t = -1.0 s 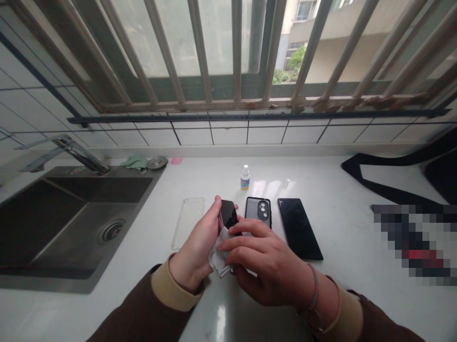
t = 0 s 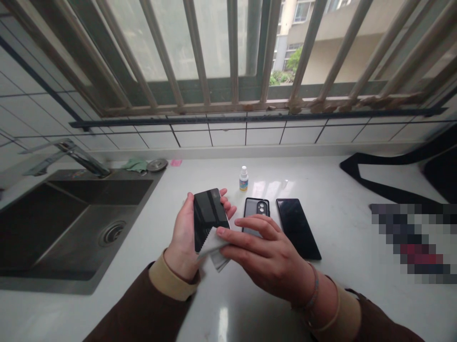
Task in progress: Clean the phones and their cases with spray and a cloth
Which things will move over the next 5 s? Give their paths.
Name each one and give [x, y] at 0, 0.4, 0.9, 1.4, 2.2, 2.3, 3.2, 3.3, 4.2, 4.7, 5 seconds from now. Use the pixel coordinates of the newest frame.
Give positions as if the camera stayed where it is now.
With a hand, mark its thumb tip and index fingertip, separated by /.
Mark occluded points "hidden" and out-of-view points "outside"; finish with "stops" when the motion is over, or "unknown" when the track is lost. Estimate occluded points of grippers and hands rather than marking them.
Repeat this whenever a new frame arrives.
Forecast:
black smartphone with silver edges: [211, 219] [205, 213] [212, 220] [214, 224] [228, 222] [228, 222] [198, 221] [193, 223] [205, 227] stops
gray cleaning cloth: [214, 249] [228, 259] [220, 271] [217, 275] [220, 295] stops
clear phone case: [185, 223] [185, 223] [185, 223] [185, 223] [185, 223] [185, 223] hidden hidden [205, 230] stops
left hand: [197, 195]/[223, 191] [187, 191]/[214, 188] [200, 191]/[217, 190] [229, 203]/[214, 194] [237, 211]/[228, 196] [237, 211]/[229, 195] [211, 209]/[201, 193] [206, 212]/[197, 196] [215, 215]/[210, 201] [218, 220]/[215, 202] [218, 220]/[214, 202]
right hand: [238, 251]/[223, 254] [247, 254]/[236, 253] [230, 270]/[227, 271] [229, 272]/[225, 275] [230, 296]/[233, 293] [230, 295]/[233, 292] [230, 296]/[231, 294] [229, 296]/[231, 293] [231, 293]/[234, 291] stops

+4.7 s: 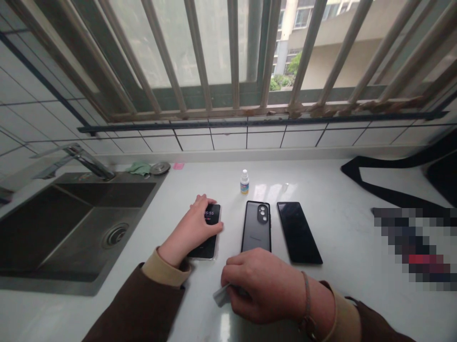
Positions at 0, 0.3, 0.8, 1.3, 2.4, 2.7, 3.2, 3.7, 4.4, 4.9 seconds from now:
black smartphone with silver edges: [207, 233] [208, 232] [204, 231] [199, 227] stops
gray cleaning cloth: [222, 295] [222, 295] [224, 276] [222, 290] [237, 271] [272, 204] [240, 212] [219, 248] [228, 231] [234, 237]
black-rimmed translucent phone case: [257, 228] [257, 228] [257, 228] [251, 229] [252, 224] [242, 235] [241, 236] [224, 220] [231, 223] [223, 217]
left hand: [219, 222]/[217, 205] [220, 222]/[216, 205] [218, 214]/[211, 200] [243, 214]/[232, 212] [247, 210]/[265, 222] [236, 206]/[259, 212] [234, 205]/[257, 206] [214, 199]/[239, 201] [223, 200]/[246, 203] [212, 197]/[237, 198]
right hand: [234, 296]/[236, 293] [234, 296]/[236, 295] [233, 277]/[233, 277] [233, 289]/[234, 291] [247, 268]/[245, 273] [283, 209]/[274, 206] [244, 232]/[233, 232] [234, 256]/[220, 262] [241, 240]/[227, 242] [243, 229]/[236, 232]

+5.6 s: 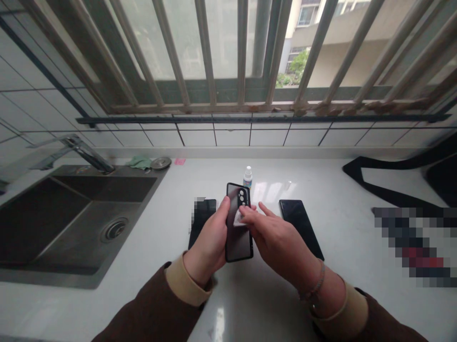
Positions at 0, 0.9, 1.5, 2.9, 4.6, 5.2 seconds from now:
gray cleaning cloth: [240, 217] [240, 215] [237, 235] [242, 222] [272, 197] [266, 195]
black-rimmed translucent phone case: [239, 223] [238, 224] [237, 219] [235, 219] [243, 246] [240, 236]
left hand: [229, 199]/[252, 202] [229, 198]/[248, 199] [227, 196]/[246, 202] [225, 193]/[242, 200] [243, 206]/[273, 226] [236, 199]/[266, 215]
right hand: [251, 226]/[237, 220] [253, 224]/[240, 221] [247, 229]/[241, 233] [249, 229]/[243, 235] [280, 199]/[268, 200] [272, 204]/[263, 195]

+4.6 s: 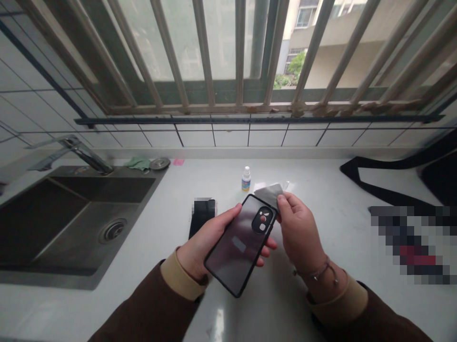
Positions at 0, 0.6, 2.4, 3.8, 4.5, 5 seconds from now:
gray cleaning cloth: [269, 197] [263, 194] [243, 220] [256, 199] [244, 205] [231, 230]
black-rimmed translucent phone case: [241, 245] [238, 235] [217, 241] [237, 243] [243, 259] [219, 201]
left hand: [241, 205]/[271, 225] [234, 199]/[263, 215] [211, 293]/[191, 204] [238, 198]/[247, 193] [249, 210]/[252, 224] [212, 194]/[220, 191]
right hand: [277, 199]/[266, 200] [269, 203]/[261, 195] [241, 219]/[230, 222] [262, 207]/[252, 204] [259, 218]/[244, 209] [249, 248]/[231, 235]

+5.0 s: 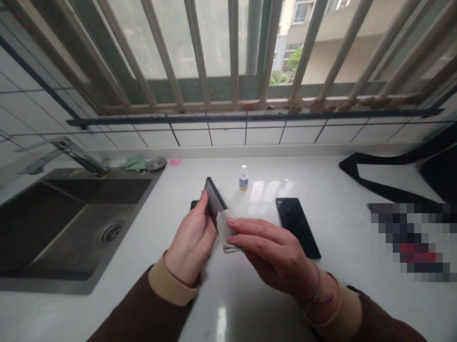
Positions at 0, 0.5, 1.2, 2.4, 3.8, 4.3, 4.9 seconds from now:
gray cleaning cloth: [226, 232] [229, 217] [275, 190] [253, 195] [227, 262] [271, 321] [245, 215]
black-rimmed translucent phone case: [216, 201] [207, 204] [235, 219] [248, 244] [213, 203] [236, 223] [249, 232]
left hand: [208, 195]/[216, 191] [186, 189]/[214, 182] [220, 195]/[250, 204] [246, 210]/[259, 212] [195, 188]/[216, 187] [247, 218]/[224, 195] [244, 225]/[232, 200]
right hand: [246, 249]/[226, 238] [240, 230]/[229, 220] [276, 202]/[268, 187] [265, 206]/[255, 192] [237, 245]/[222, 242] [266, 304]/[255, 308] [253, 205]/[245, 208]

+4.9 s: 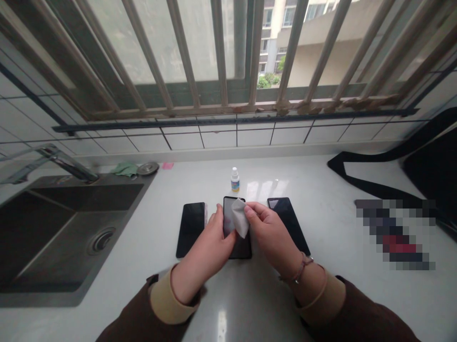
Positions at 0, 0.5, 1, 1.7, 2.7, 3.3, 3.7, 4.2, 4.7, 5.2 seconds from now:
gray cleaning cloth: [236, 218] [263, 200] [273, 196] [275, 187] [221, 224] [230, 207] [239, 209] [252, 189] [237, 206] [228, 225]
all-black smartphone: [289, 223] [289, 223] [289, 233] [280, 226] [216, 221] [233, 237] [239, 250] [228, 235] [215, 216] [183, 216]
left hand: [236, 227]/[225, 202] [242, 235]/[224, 205] [289, 259]/[283, 215] [290, 247]/[269, 212] [212, 204]/[237, 203] [220, 203]/[253, 210] [234, 207]/[264, 236] [228, 202]/[258, 216] [207, 199]/[230, 198] [173, 198]/[197, 192]
right hand: [243, 207]/[236, 210] [269, 191]/[261, 196] [280, 196]/[276, 199] [278, 183]/[272, 188] [234, 238]/[211, 238] [243, 223]/[223, 217] [253, 207]/[241, 204] [260, 196]/[253, 188] [243, 213]/[234, 203] [231, 220]/[219, 222]

